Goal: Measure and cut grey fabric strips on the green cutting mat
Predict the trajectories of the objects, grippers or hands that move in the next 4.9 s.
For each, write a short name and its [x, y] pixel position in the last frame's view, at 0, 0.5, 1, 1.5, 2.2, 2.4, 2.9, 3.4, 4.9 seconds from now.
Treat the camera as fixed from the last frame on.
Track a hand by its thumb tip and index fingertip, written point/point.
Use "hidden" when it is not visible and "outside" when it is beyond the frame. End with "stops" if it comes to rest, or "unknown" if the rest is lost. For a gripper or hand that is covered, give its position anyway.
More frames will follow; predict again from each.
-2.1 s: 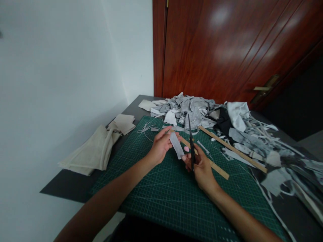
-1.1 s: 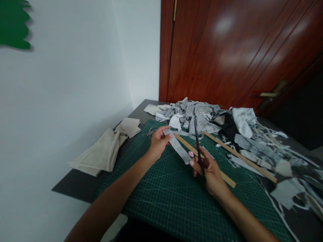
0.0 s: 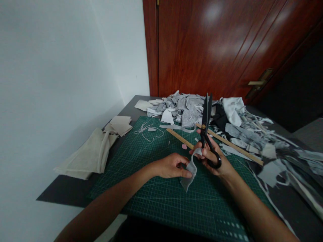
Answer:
grey fabric strip: [191, 171] [166, 135] [158, 130] [157, 130] [155, 131] stops
black tailor's scissors: [205, 131] [188, 142] [174, 155] [174, 155] [172, 156] stops
left hand: [195, 179]/[190, 178] [167, 129]/[165, 132] [161, 125]/[156, 126] [159, 124]/[157, 126] [154, 121]/[155, 129] stops
right hand: [201, 149]/[195, 131] [183, 152]/[182, 141] [177, 166]/[169, 156] [176, 169]/[168, 154] [173, 172]/[167, 156] [172, 172]/[167, 157] [171, 173]/[166, 159] [169, 174]/[167, 159] [168, 175]/[165, 159]

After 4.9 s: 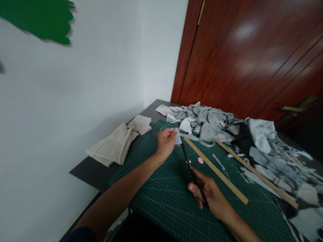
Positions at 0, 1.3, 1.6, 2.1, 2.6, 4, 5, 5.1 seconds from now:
grey fabric strip: [178, 138] [183, 142] [183, 142] [184, 143] [184, 144] [181, 142] stops
left hand: [180, 127]/[177, 135] [182, 131]/[180, 143] [183, 133]/[181, 144] [184, 133]/[181, 145] [185, 134]/[182, 146] [182, 129]/[181, 136] stops

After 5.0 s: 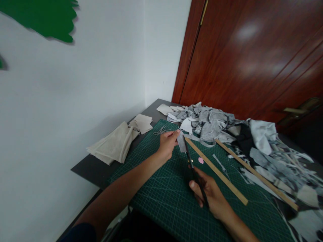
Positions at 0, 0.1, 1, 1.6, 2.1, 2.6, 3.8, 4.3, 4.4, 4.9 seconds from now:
grey fabric strip: [181, 142] [181, 142] [183, 145] [184, 143] [184, 144] [187, 147] [184, 145] stops
left hand: [182, 129]/[181, 135] [182, 129]/[181, 135] [186, 132]/[184, 139] [183, 131]/[181, 137] [185, 133]/[184, 140] [189, 136]/[188, 144] [183, 132]/[182, 143] [185, 134]/[184, 139] stops
right hand: [187, 181]/[184, 167] [187, 181]/[184, 167] [190, 179]/[186, 168] [192, 177]/[186, 166] stops

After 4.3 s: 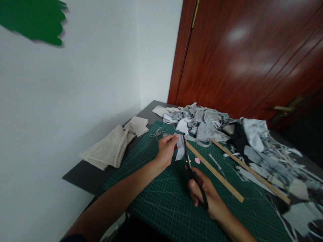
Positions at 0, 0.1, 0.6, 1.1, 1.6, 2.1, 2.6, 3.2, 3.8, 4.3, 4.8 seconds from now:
left hand: [181, 135]/[179, 140] [181, 135]/[180, 140] [180, 135]/[179, 141] [180, 135]/[179, 141] [180, 135]/[179, 141] [180, 135]/[179, 141] [180, 134]/[179, 141] [176, 129]/[178, 136] [179, 132]/[176, 136] [180, 133]/[178, 142] [182, 136]/[178, 146]
right hand: [189, 179]/[183, 169] [188, 179]/[183, 169] [188, 178]/[183, 170] [186, 180]/[182, 170] [186, 181]/[181, 170] [186, 180]/[181, 170] [184, 181]/[181, 170] [183, 183]/[179, 171] [185, 182]/[181, 171] [188, 181]/[182, 171] [189, 179]/[184, 170]

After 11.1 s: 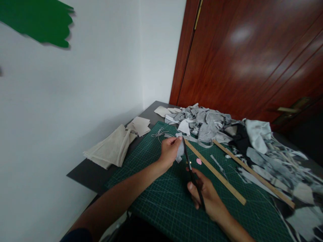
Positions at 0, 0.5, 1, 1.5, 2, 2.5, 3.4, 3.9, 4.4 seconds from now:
grey fabric strip: [180, 148] [181, 149] [181, 149] [183, 148] [185, 155] [183, 154] [199, 167] [194, 167] [204, 163]
black tailor's scissors: [190, 169] [190, 168] [190, 168] [204, 163] [198, 162] [197, 162] [213, 156] [213, 157] [221, 153]
left hand: [183, 136]/[180, 146] [184, 136]/[181, 147] [184, 137]/[181, 147] [187, 136]/[185, 143] [186, 137]/[188, 140] [180, 132]/[181, 135] [206, 174]/[208, 158] [197, 148]/[204, 163] [196, 148]/[205, 169]
right hand: [186, 182]/[183, 171] [186, 180]/[184, 170] [186, 181]/[183, 171] [196, 170]/[198, 160] [190, 173]/[192, 160] [188, 175]/[190, 161] [208, 163]/[205, 154] [209, 161]/[207, 156] [204, 166]/[213, 151]

